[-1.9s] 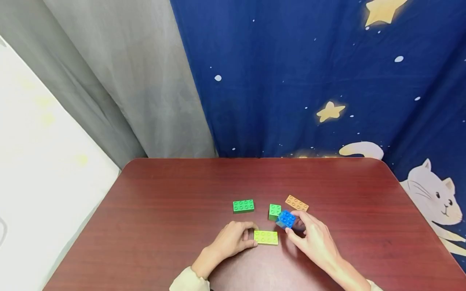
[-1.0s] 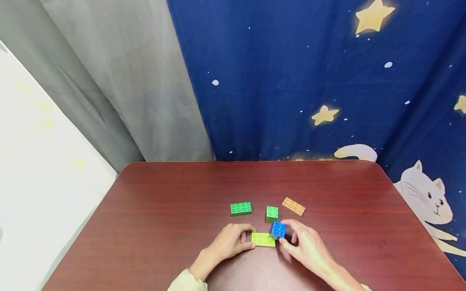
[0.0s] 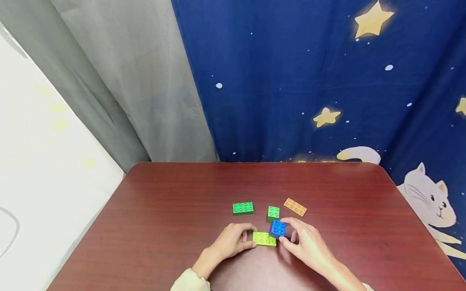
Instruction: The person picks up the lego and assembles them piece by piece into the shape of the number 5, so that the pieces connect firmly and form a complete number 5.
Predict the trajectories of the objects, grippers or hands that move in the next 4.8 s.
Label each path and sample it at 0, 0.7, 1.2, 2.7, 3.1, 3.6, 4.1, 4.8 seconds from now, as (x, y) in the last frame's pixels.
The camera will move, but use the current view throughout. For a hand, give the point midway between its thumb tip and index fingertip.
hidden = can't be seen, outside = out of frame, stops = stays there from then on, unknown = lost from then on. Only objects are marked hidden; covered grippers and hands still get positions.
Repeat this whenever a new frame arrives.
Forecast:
blue square lego brick: (278, 229) (273, 231) (273, 232) stops

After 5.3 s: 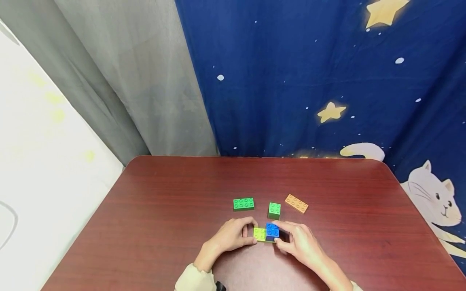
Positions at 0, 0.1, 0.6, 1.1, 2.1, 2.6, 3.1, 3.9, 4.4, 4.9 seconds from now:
left hand: (253, 237) (253, 237) (264, 230) stops

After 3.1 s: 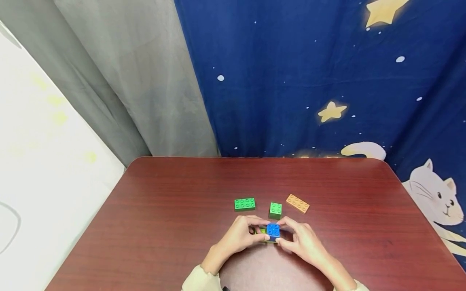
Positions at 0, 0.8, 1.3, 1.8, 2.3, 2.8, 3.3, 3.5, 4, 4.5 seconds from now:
left hand: (267, 231) (267, 231) (266, 232) (266, 232) (255, 221) (233, 206) stops

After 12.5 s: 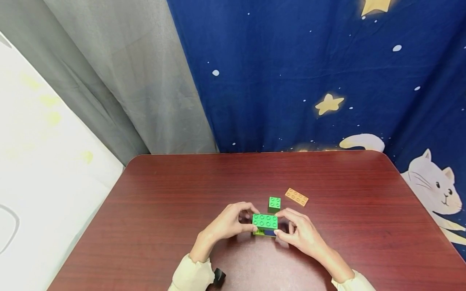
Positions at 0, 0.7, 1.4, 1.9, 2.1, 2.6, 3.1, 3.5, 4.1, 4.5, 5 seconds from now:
left hand: (254, 225) (254, 225) (254, 224) (255, 223) (255, 224) (256, 224) (256, 224) (254, 227) (242, 210) (247, 204) (265, 203)

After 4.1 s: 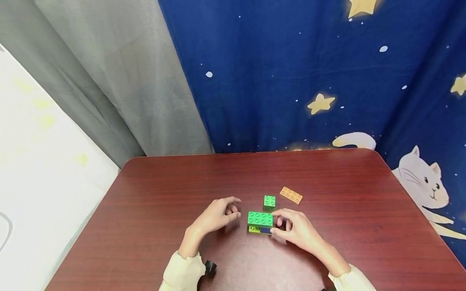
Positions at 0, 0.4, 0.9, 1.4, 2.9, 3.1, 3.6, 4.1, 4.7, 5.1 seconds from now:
green square lego brick: (269, 203) (269, 203) (269, 203) (269, 204) (255, 195) (253, 195) (255, 198) (252, 202) (249, 205) (251, 210)
left hand: (237, 209) (242, 203) (260, 202) (265, 206) (250, 196) (249, 197) (250, 199) (248, 203) (245, 207) (246, 213)

